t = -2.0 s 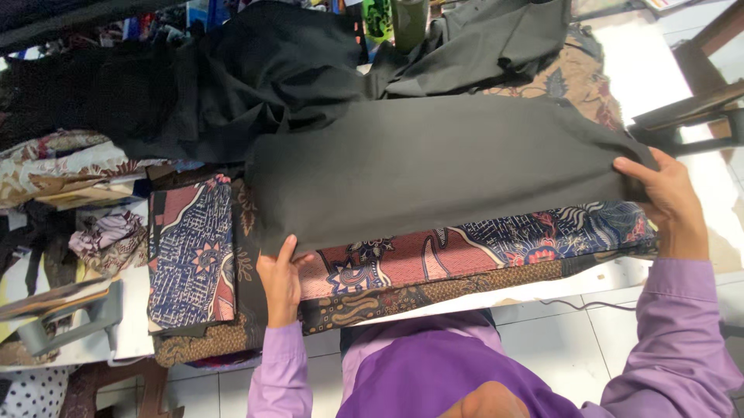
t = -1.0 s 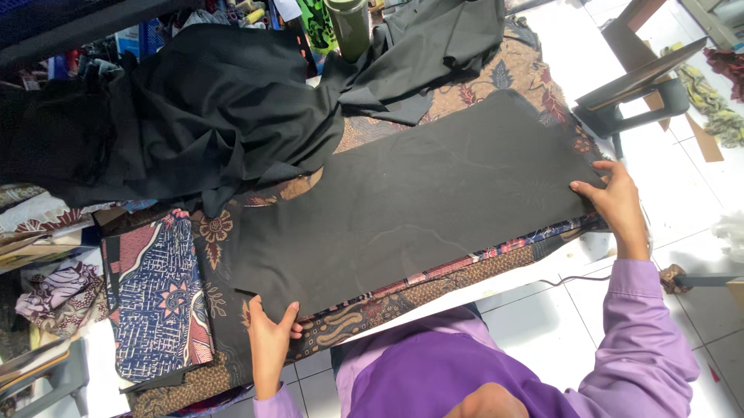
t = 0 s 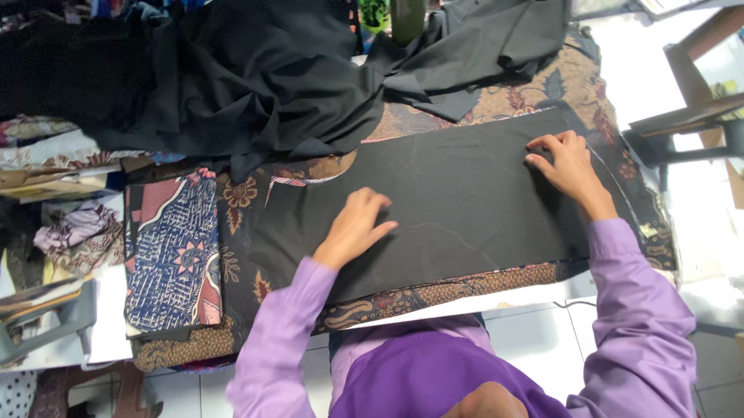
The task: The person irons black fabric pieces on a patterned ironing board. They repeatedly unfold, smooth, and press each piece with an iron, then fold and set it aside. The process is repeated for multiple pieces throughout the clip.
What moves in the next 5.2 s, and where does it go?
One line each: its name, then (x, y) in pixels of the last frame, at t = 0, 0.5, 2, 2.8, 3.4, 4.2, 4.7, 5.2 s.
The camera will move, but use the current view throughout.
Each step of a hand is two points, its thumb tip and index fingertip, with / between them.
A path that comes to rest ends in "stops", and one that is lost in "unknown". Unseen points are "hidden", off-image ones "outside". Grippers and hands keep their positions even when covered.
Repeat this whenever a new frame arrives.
left hand: (391, 226)/(383, 205) (395, 182)/(380, 157) (263, 213)/(261, 192) (359, 223)/(367, 207) (411, 300)/(419, 272) (341, 293)/(313, 264) (281, 267)/(250, 250) (265, 260)/(239, 242)
right hand: (530, 160)/(533, 147) (511, 142)/(512, 126) (425, 186)/(418, 158) (485, 168)/(488, 143) (515, 248)/(514, 213) (564, 224)/(584, 206) (558, 203)/(578, 191) (550, 187)/(570, 179)

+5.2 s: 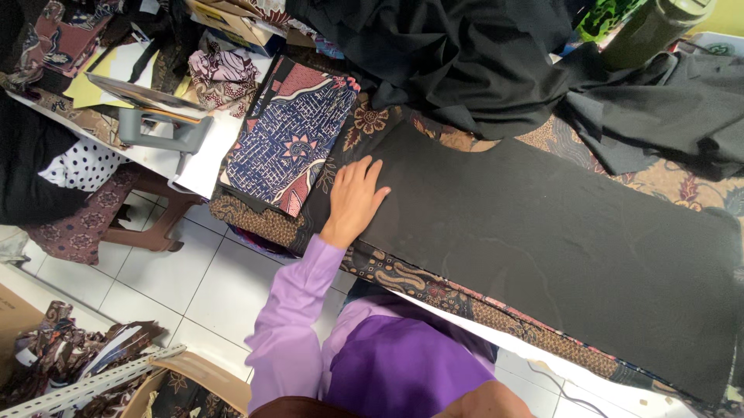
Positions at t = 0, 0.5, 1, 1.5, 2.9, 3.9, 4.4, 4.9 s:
iron with gray handle: hidden (655, 193) (415, 130) (407, 130) (385, 178) (391, 203) (385, 227) (427, 226)
left hand: (386, 191)/(378, 161) (370, 234)/(364, 216) (369, 230)/(363, 216) (368, 223)/(362, 210) (358, 222)/(356, 205) (342, 222)/(338, 210) (338, 222)/(334, 211) (343, 219)/(340, 211)
right hand: (685, 312)/(712, 319) (637, 208)/(669, 204) (400, 123)/(434, 108) (395, 127)/(428, 113) (376, 174)/(406, 164) (382, 201)/(410, 193) (374, 231)/(400, 222) (380, 230)/(405, 219)

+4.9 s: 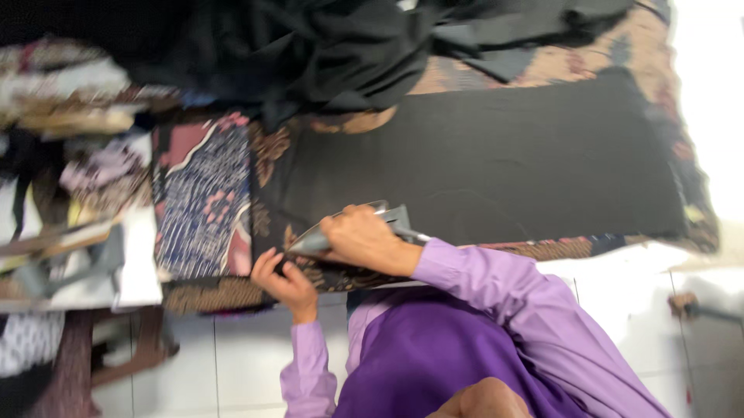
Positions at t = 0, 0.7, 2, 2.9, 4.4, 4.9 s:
black fabric lining panel: (477, 168) (477, 168) (477, 168) (635, 183) (606, 166) (607, 165)
pink and navy batik panel: hidden (483, 248) (483, 248) (524, 138) (485, 153) (490, 159)
iron with gray handle: (349, 235) (538, 158) outside stops
left hand: (285, 261)/(279, 255) (313, 243)/(301, 228) (315, 229)/(309, 241) (379, 228)/(371, 207) (527, 192)/(521, 174) (508, 179)/(505, 155)
right hand: (322, 255)/(339, 232) (561, 177)/(569, 156) (436, 231)/(435, 212) (608, 166)/(609, 165) (532, 174)/(530, 172) (540, 162)/(528, 168)

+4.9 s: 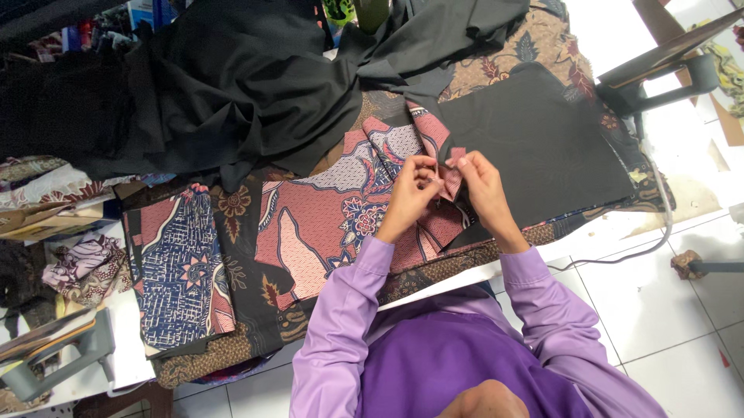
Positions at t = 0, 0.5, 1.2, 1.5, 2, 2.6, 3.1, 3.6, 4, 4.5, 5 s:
black fabric lining panel: (529, 145) (528, 196) (524, 142) (562, 198) (548, 214) (563, 211) (544, 214) (517, 235) (545, 214) (564, 214) (596, 201)
pink and navy batik panel: (424, 168) (477, 149) (423, 174) (516, 124) (509, 159) (513, 164) (504, 168) (511, 159) (516, 158) (546, 140) (559, 131)
left hand: (443, 181)/(434, 162) (301, 255)/(290, 240) (358, 245)/(341, 224) (405, 230)/(396, 207) (473, 245)/(472, 217) (472, 241)/(468, 236) (464, 252)/(467, 239) (447, 206)/(435, 182) (458, 193)/(454, 166) (466, 214)/(466, 188) (456, 226)/(456, 201)
right hand: (462, 160)/(454, 168) (592, 92)/(585, 95) (465, 185)/(445, 166) (575, 140)/(577, 129) (612, 164)/(613, 157) (628, 144)/(646, 131) (614, 173)/(632, 162) (528, 187)/(541, 169) (468, 185)/(470, 171) (600, 146)/(621, 124) (516, 136)/(528, 121)

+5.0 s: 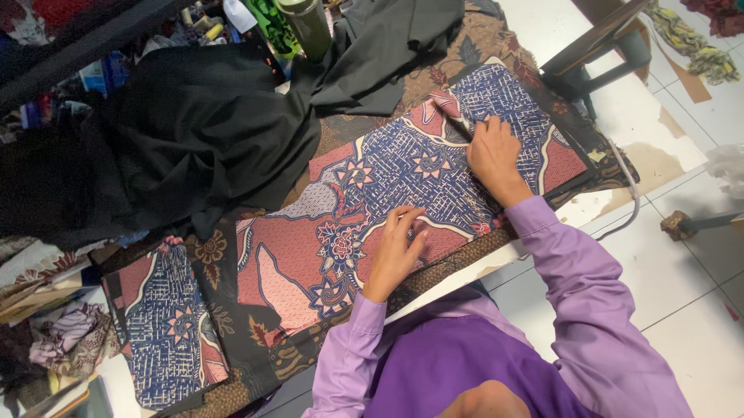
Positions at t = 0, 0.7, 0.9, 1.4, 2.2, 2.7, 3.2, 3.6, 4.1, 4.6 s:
black fabric lining panel: (558, 188) (392, 187) (380, 188) (343, 250) (63, 322) (93, 309) hidden hidden hidden hidden
pink and navy batik panel: (511, 128) (375, 227) (369, 229) (335, 266) (128, 347) (144, 332) stops
left hand: (426, 234)/(422, 210) (382, 285)/(353, 251) (360, 278)/(359, 260) (318, 313)/(311, 307) (171, 412)/(160, 405) (319, 270)/(297, 251) (266, 295)/(238, 288) (333, 232)/(302, 212) (328, 235)/(299, 216) (322, 234)/(296, 218)
right hand: (473, 139)/(482, 123) (372, 275)/(364, 257) (393, 266)/(375, 255) (392, 237)/(374, 233) (175, 291)/(137, 308) (304, 241)/(275, 224) (465, 136)/(495, 107) (354, 209)/(342, 178) (387, 121)/(384, 106) (333, 92)/(336, 62)

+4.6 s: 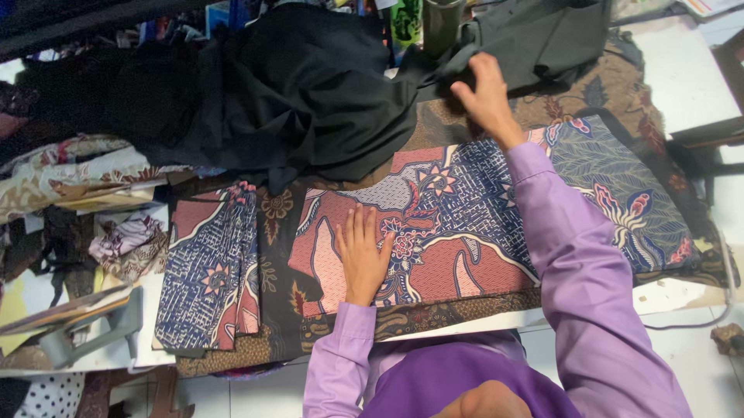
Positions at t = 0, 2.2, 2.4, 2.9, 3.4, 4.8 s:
crumpled dark gray fabric: (529, 49) (497, 82) (505, 71) (509, 53) (503, 55) (503, 55)
large bundle of black fabric: (285, 93) (285, 93) (285, 93) (271, 89) (255, 79) (262, 84)
left hand: (391, 234)/(371, 208) (372, 207)/(362, 190) (342, 155)/(332, 142) (333, 143)/(326, 144) (334, 106)/(323, 110) (319, 106)/(316, 125)
right hand: (454, 88)/(470, 57) (559, 71)/(577, 30) (472, 129)/(465, 99) (460, 64)/(465, 59) (357, 116)/(358, 99) (341, 110)/(344, 105)

